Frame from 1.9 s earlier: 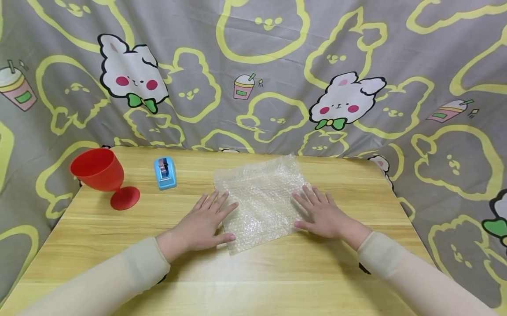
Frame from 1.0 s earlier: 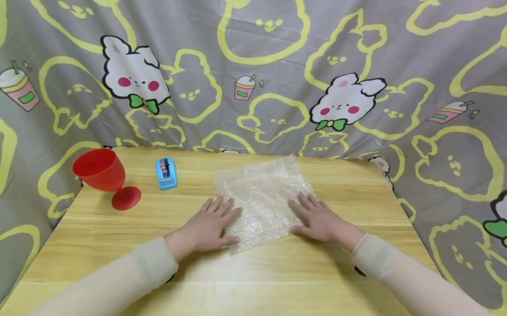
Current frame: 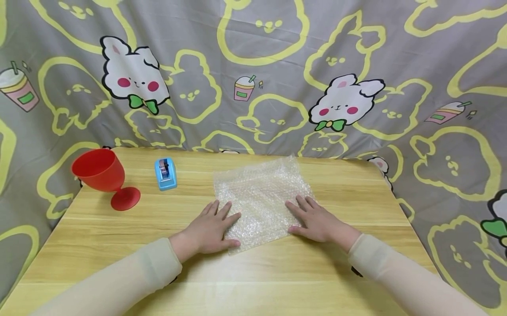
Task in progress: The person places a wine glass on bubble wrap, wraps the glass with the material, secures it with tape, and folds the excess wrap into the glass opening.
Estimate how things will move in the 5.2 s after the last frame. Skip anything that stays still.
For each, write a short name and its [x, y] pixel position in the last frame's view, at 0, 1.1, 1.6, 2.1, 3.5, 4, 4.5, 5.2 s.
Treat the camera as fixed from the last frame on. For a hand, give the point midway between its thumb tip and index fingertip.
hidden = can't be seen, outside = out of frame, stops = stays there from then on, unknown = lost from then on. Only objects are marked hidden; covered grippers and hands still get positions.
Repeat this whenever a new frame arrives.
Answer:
right hand: [289, 216] [289, 217] [287, 221] [286, 222] stops

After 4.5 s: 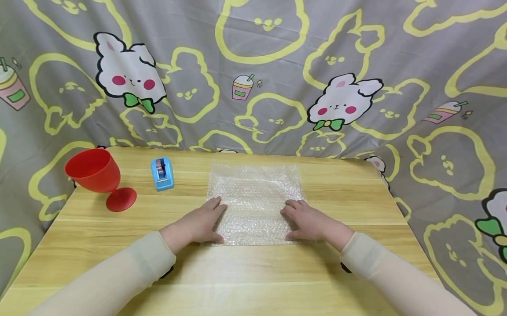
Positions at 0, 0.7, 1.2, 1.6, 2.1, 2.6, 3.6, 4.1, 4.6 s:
left hand: [224, 224] [224, 223] [220, 225] [213, 217] [191, 194] [161, 166] [94, 155] [88, 156] [86, 162]

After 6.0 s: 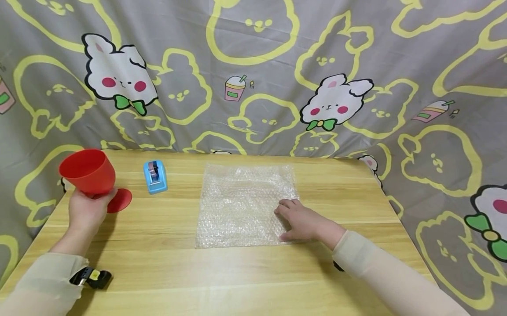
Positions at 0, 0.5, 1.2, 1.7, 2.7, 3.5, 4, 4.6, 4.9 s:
red plastic wine glass: [96, 180] [100, 181] [104, 178] [112, 174] [145, 176] [176, 185] [190, 188] [202, 188] [207, 189]
left hand: [105, 185] [111, 190] [115, 190] [122, 186] [150, 191] [177, 203] [190, 206] [202, 207] [207, 208]

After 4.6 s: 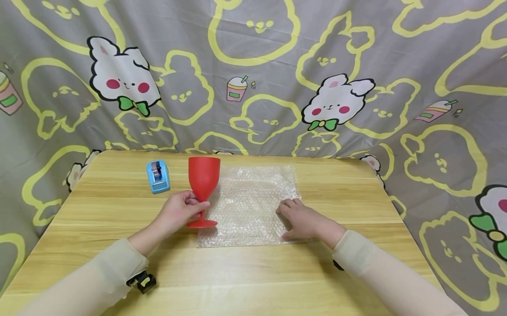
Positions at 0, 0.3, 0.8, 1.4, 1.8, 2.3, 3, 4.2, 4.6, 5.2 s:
red plastic wine glass: [204, 188] [209, 189] [214, 191] [218, 192] [219, 193] stops
left hand: [204, 206] [209, 208] [214, 210] [217, 210] [220, 210] [221, 212] stops

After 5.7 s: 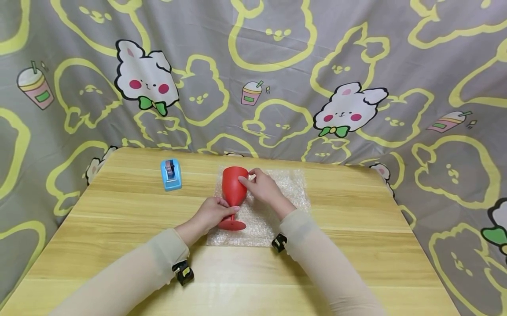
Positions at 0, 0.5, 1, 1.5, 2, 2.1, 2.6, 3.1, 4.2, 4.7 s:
left hand: [234, 211] [235, 211] [234, 211] [222, 203] [213, 188] [214, 188] [220, 187] [221, 184] [227, 183] [230, 181]
right hand: [244, 176] [241, 177] [242, 179] [242, 179] [244, 179] [244, 179] [244, 179] [245, 179] [252, 181] [254, 181]

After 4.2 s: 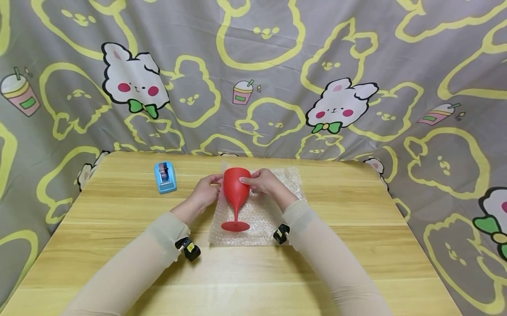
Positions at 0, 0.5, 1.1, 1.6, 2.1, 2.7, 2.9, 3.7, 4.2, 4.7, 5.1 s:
left hand: [221, 183] [224, 182] [228, 179] [230, 176] [229, 177] [231, 176] [231, 176] [234, 176] [235, 176] stops

